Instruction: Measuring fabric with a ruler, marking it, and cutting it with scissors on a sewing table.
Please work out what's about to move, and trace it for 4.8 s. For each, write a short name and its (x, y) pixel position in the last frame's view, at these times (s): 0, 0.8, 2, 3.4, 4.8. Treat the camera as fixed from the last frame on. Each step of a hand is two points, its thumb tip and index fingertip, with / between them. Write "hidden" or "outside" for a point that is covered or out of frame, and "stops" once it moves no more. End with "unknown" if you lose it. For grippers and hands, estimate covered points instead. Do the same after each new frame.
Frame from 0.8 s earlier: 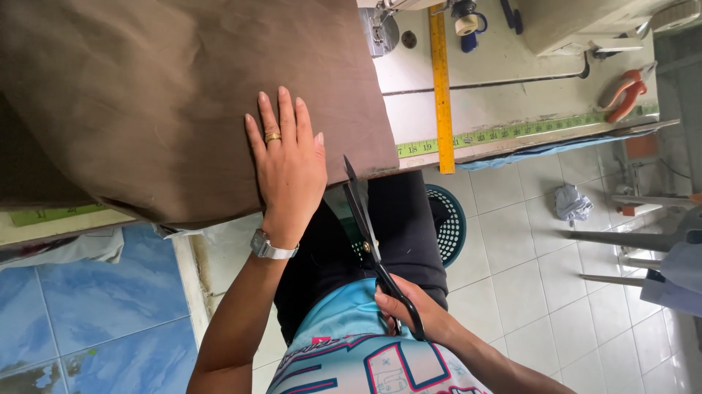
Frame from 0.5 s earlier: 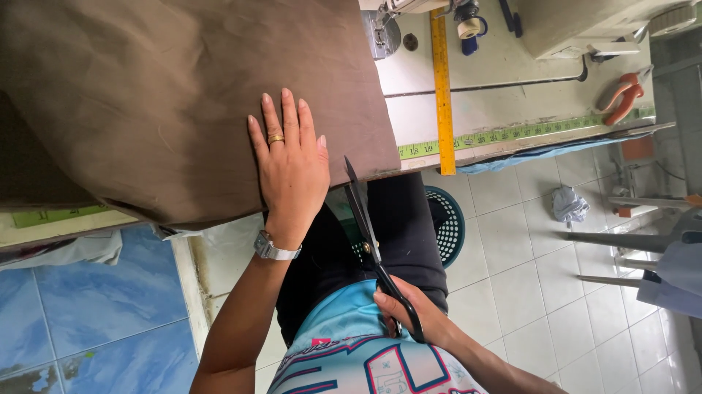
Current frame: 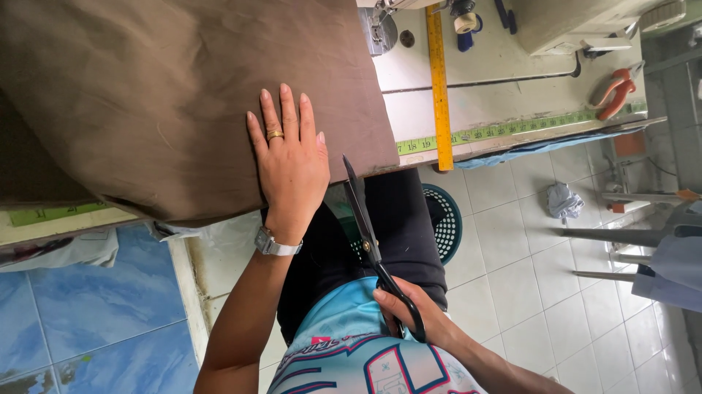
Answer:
black tailor's scissors: (372, 248) (370, 248) (372, 247) (362, 220) (351, 198)
left hand: (322, 135)/(306, 96) (324, 117)/(311, 77) (325, 118)/(311, 75) (324, 116)/(300, 73) (319, 116)/(292, 70)
right hand: (373, 292)/(386, 307) (370, 293)/(378, 306) (373, 296)/(391, 313) (361, 264)/(379, 293) (349, 247)/(365, 265)

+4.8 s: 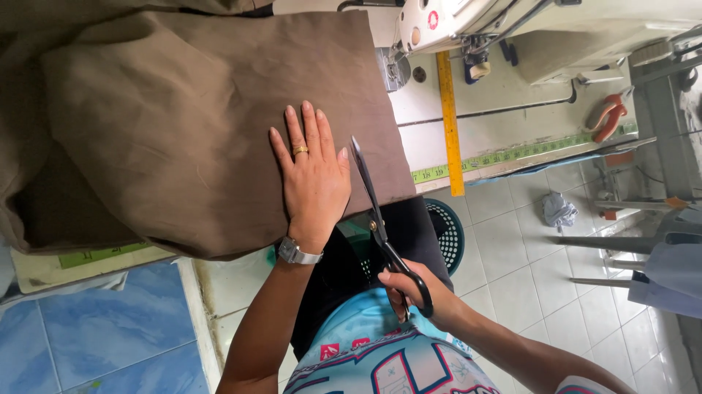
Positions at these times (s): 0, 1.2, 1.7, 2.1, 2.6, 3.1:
black tailor's scissors: (377, 228) (368, 180) (362, 154) (360, 141) (349, 125) (338, 96)
right hand: (377, 274)/(393, 291) (368, 227)/(390, 248) (367, 195)/(375, 212) (365, 182)/(373, 200) (356, 167)/(369, 183) (342, 133)/(352, 155)

